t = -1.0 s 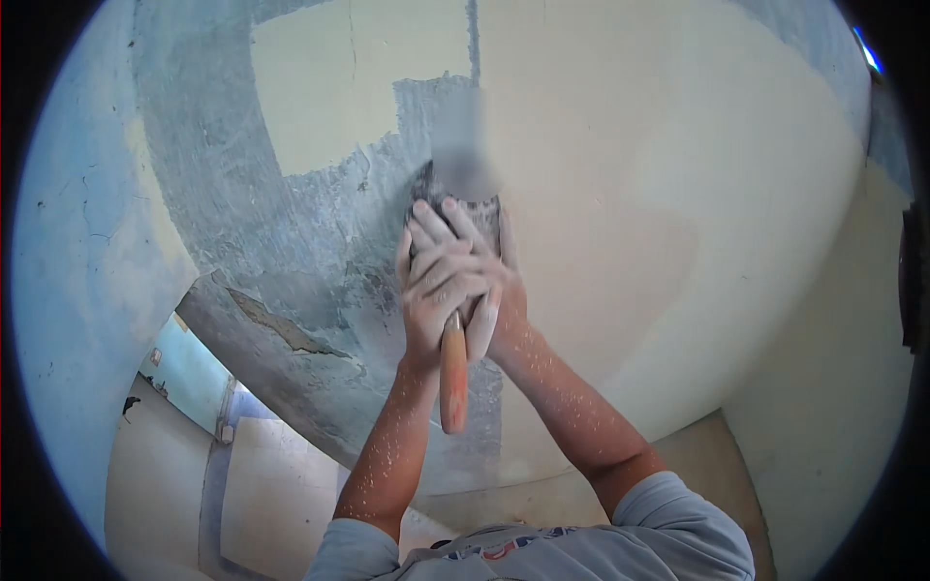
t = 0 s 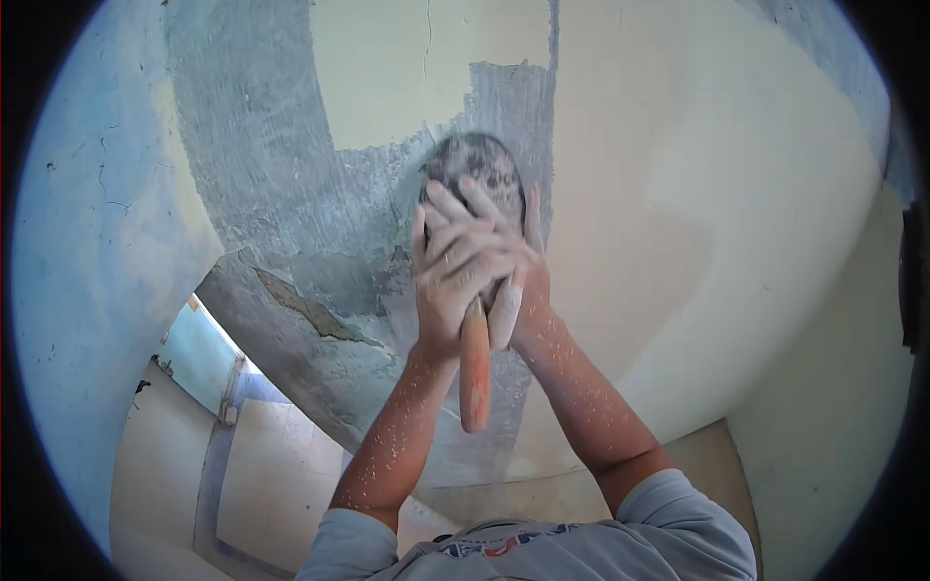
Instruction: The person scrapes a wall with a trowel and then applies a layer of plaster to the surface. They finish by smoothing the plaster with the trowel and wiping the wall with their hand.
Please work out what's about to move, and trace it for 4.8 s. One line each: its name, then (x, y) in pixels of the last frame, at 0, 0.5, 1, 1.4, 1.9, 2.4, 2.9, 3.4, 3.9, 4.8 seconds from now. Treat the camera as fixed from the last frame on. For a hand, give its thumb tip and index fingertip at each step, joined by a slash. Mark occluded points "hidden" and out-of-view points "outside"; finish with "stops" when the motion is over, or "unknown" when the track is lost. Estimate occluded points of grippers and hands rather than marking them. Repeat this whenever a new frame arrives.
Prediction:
wooden-handled trowel: (474, 269) (474, 244) (475, 237) (476, 261) (481, 256) (462, 259) (460, 240) (458, 216) (462, 219) (458, 235)
left hand: (514, 270)/(509, 269) (518, 238)/(513, 240) (521, 233)/(516, 235) (524, 263)/(519, 262) (529, 259)/(520, 260) (506, 264)/(499, 263) (510, 241)/(505, 242) (517, 214)/(508, 213) (517, 208)/(509, 209) (512, 235)/(499, 236)
right hand: (437, 267)/(421, 216) (435, 241)/(422, 192) (440, 233)/(419, 181) (442, 251)/(426, 203) (450, 247)/(434, 200) (427, 258)/(411, 208) (429, 230)/(411, 178) (426, 211)/(409, 159) (429, 215)/(409, 158) (420, 236)/(406, 177)

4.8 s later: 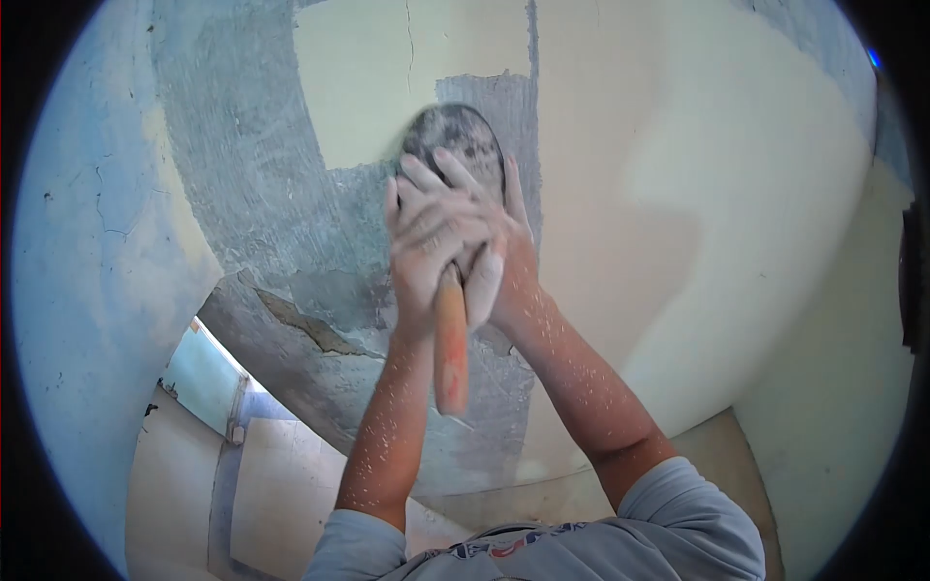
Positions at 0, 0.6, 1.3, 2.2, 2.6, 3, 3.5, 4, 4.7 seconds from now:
wooden-handled trowel: (450, 247) (450, 284) (435, 229) (428, 230) (432, 257) (435, 279) (428, 267) (423, 247) (425, 276)
left hand: (503, 243)/(491, 245) (494, 288)/(484, 286) (482, 224)/(478, 221) (471, 227)/(468, 225) (474, 259)/(469, 253) (471, 268)/(466, 266) (471, 251)/(465, 244) (468, 240)/(462, 236) (463, 270)/(461, 265)
right hand: (414, 250)/(397, 193) (418, 278)/(404, 225) (406, 222)/(389, 170) (395, 227)/(383, 170) (398, 253)/(383, 201) (402, 274)/(390, 228) (397, 256)/(379, 207) (389, 246)/(368, 197) (392, 270)/(375, 226)

